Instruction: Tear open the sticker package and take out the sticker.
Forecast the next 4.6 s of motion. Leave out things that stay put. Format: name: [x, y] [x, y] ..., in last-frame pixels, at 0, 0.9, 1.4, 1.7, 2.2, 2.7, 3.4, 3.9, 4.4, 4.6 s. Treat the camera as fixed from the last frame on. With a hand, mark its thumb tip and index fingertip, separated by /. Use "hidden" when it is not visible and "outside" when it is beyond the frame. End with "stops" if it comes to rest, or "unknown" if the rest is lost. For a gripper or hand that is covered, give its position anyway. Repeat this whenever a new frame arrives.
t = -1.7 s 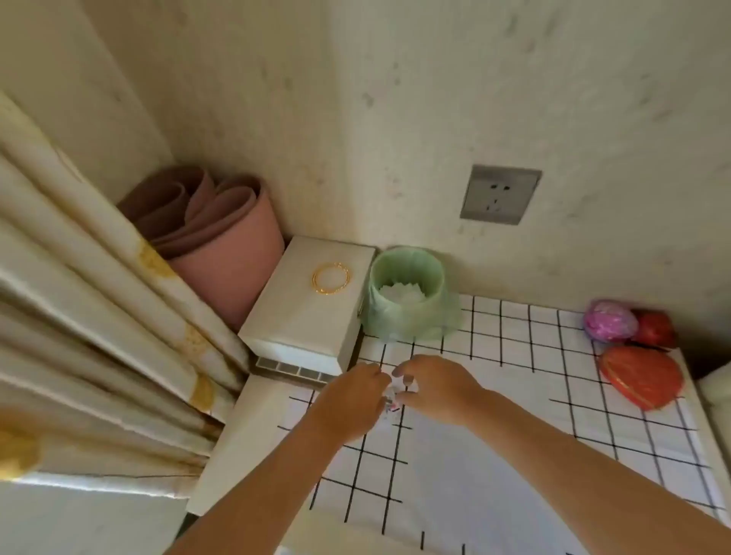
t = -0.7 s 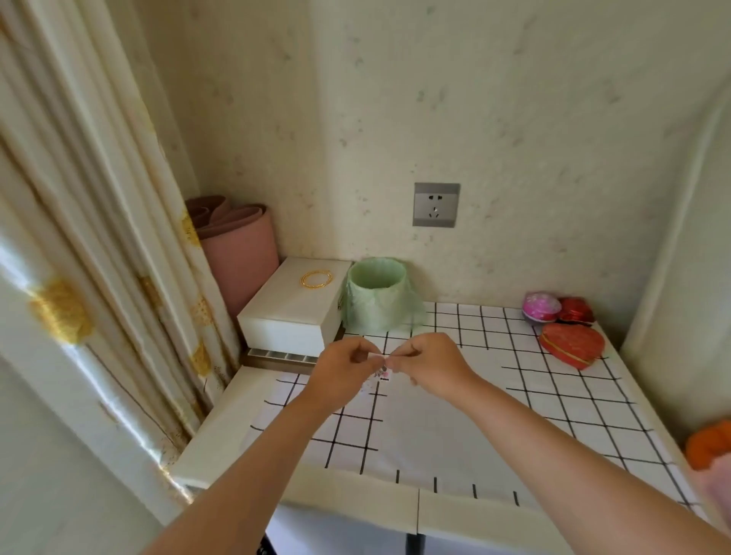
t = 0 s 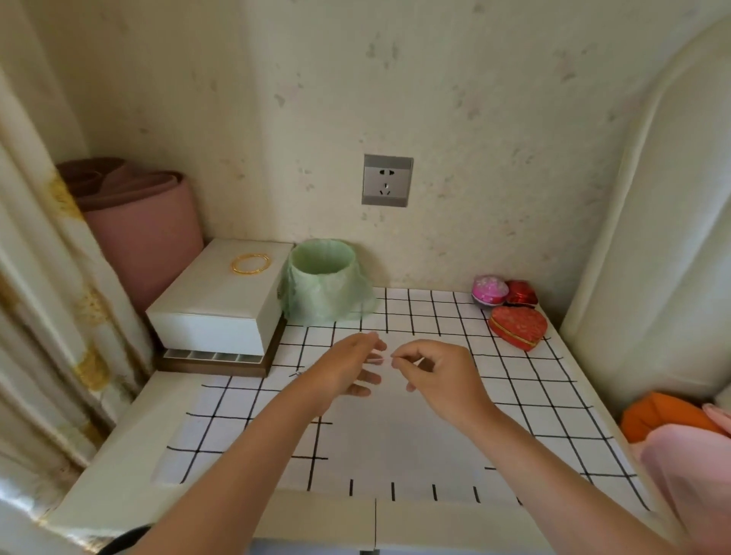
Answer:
red and green cartoon sticker: [385, 358] [376, 334] [380, 330] [377, 339] [366, 350] [370, 337] stops
left hand: [377, 337]/[388, 349] [383, 335]/[381, 327] [386, 333]/[385, 316] [384, 332]/[377, 313] [370, 343]/[373, 340] [371, 322]/[382, 341] [378, 329]/[382, 329] [377, 327]/[381, 327] [383, 332]/[383, 334] [383, 333]/[384, 334]
right hand: [398, 362]/[392, 363] [391, 336]/[377, 340] [398, 334]/[387, 340] [391, 331]/[383, 338] [383, 339]/[381, 341] [381, 340]/[380, 340] [385, 330]/[374, 337] [385, 329]/[378, 333] [392, 332]/[384, 342] [390, 332]/[385, 341]

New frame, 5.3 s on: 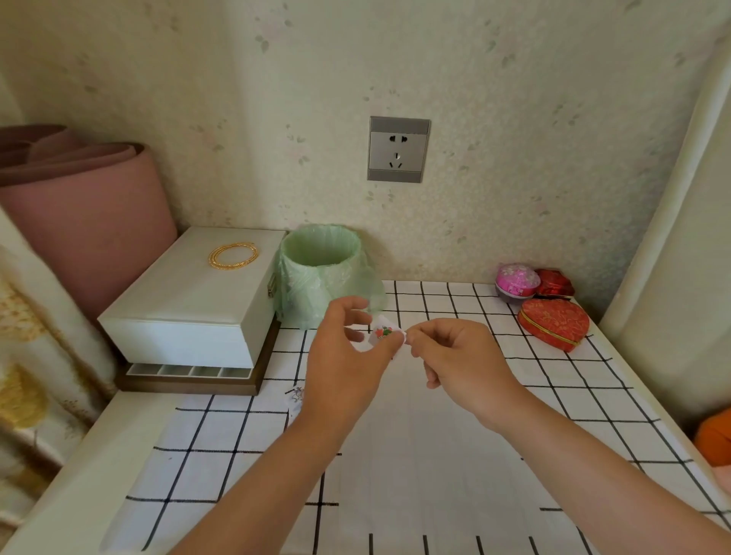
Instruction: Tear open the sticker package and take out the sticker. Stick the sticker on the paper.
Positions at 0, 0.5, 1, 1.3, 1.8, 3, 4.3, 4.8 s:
red and green cartoon sticker: [386, 335] [397, 337] [396, 337] [388, 339] [323, 321] [361, 336] [399, 370] [395, 365]
white sheet of paper: [429, 437] [429, 437] [429, 437] [429, 437] [429, 437] [429, 437] [467, 466] [460, 463]
small white sticker backing: hidden hidden [402, 333] [394, 319] [381, 296] hidden hidden hidden
left hand: [399, 331]/[374, 306] [401, 336]/[407, 339] [397, 337]/[398, 346] [385, 342]/[388, 348] [315, 327]/[315, 338] [358, 341]/[360, 356] [412, 470]/[402, 384] [389, 447]/[376, 365]
right hand: [411, 335]/[409, 353] [409, 337]/[401, 349] [407, 333]/[403, 346] [397, 334]/[395, 343] [392, 299]/[384, 304] [372, 343]/[371, 345] [407, 355]/[407, 362] [403, 350]/[402, 357]

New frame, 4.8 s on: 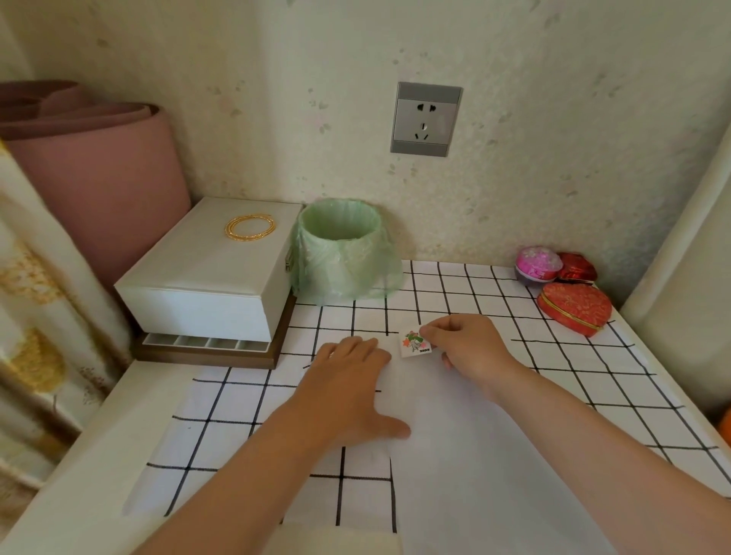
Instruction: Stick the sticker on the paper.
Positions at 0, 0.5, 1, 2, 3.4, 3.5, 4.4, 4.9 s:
red and green cartoon sticker: [415, 343] [425, 343] [409, 355] [410, 363] [426, 367] [426, 366] [417, 364] [417, 364]
left hand: [410, 424]/[396, 343] [416, 435]/[409, 348] [418, 437]/[406, 364] [405, 376]/[404, 362] [409, 385]/[404, 372] [410, 385]/[408, 368] [421, 392]/[424, 358] [418, 398]/[411, 351]
right hand: [423, 329]/[422, 335] [434, 332]/[433, 337] [407, 343]/[414, 346] [406, 348]/[424, 337] [433, 376]/[433, 368] [432, 377]/[434, 371] [432, 379]/[428, 364] [429, 380]/[419, 352]

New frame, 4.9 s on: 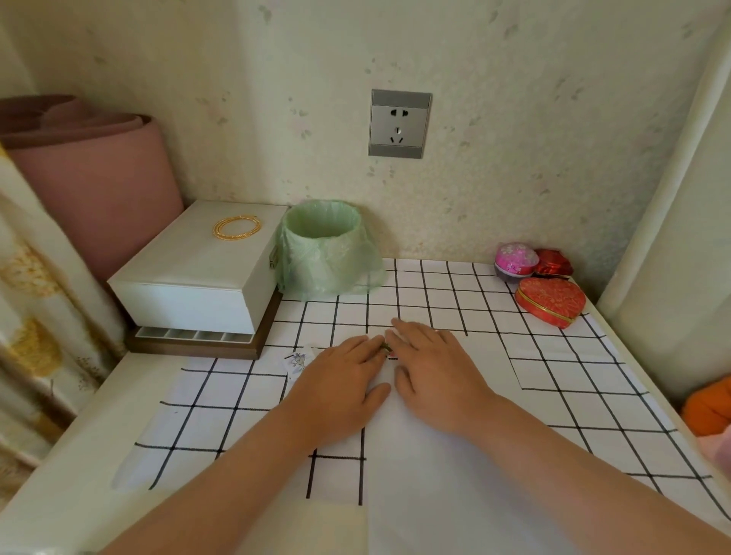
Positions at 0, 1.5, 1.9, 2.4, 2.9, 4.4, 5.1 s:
left hand: [388, 383]/[388, 342] [374, 374]/[379, 343] [377, 378]/[372, 358] [378, 370]/[378, 340] [376, 358]/[370, 353] [309, 345]/[321, 326] [296, 348]/[305, 323]
right hand: [402, 368]/[396, 343] [399, 376]/[386, 331] [398, 376]/[382, 337] [401, 384]/[403, 362] [406, 382]/[412, 375] [355, 357]/[345, 338] [312, 359]/[316, 339]

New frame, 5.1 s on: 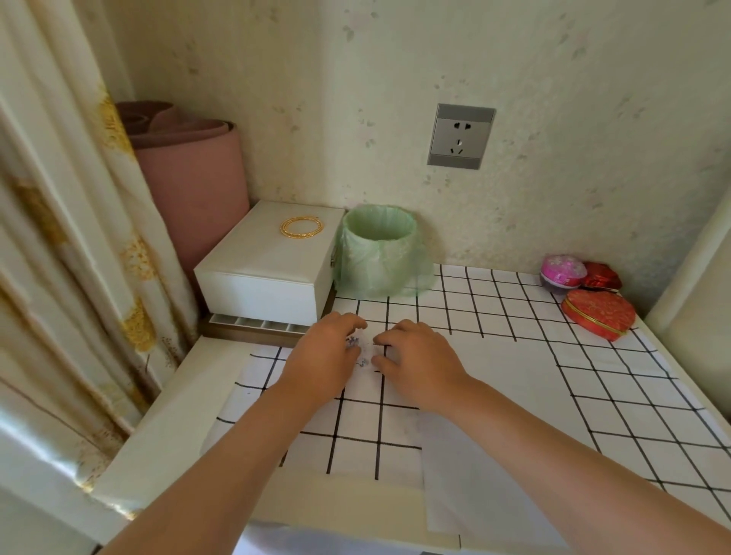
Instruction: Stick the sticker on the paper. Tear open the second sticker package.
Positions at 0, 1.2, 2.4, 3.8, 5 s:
pale purple cartoon sticker: [355, 342] [441, 318] [462, 308] [457, 305] [471, 309]
left hand: [358, 342]/[365, 319] [431, 316]/[433, 317] [467, 302]/[467, 302] [463, 302]/[465, 300] [469, 305]/[472, 307]
right hand: [372, 353]/[373, 335] [455, 318]/[448, 324] [482, 300]/[469, 309] [473, 304]/[465, 312] [474, 302]/[468, 312]

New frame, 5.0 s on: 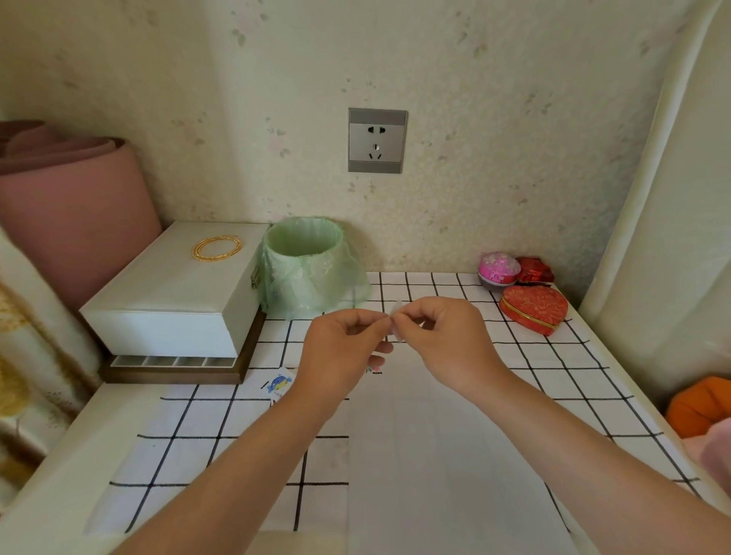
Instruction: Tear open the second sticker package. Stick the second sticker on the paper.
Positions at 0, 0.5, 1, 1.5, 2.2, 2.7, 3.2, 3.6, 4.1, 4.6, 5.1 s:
pale purple cartoon sticker: [389, 325] [394, 322] [394, 322] [380, 322] [297, 294] [287, 294] [333, 301] [372, 323] [387, 322] [394, 334] [406, 357]
small white sticker backing: hidden hidden hidden [386, 319] [354, 276] [306, 237] hidden hidden hidden hidden hidden
left hand: [390, 320]/[394, 321] [388, 324]/[399, 320] [391, 321]/[396, 323] [373, 322]/[378, 326] [278, 298]/[284, 303] [267, 300]/[273, 307] [312, 309]/[321, 315] [361, 324]/[363, 335] [369, 320]/[372, 322] [376, 329]/[377, 335] [380, 382]/[376, 340]
right hand: [396, 316]/[388, 328] [400, 314]/[390, 321] [396, 318]/[390, 323] [390, 317]/[385, 323] [370, 280]/[359, 287] [305, 236]/[305, 233] [337, 327]/[338, 311] [386, 326]/[385, 328] [398, 326]/[399, 327] [402, 327]/[405, 330] [414, 354]/[417, 356]

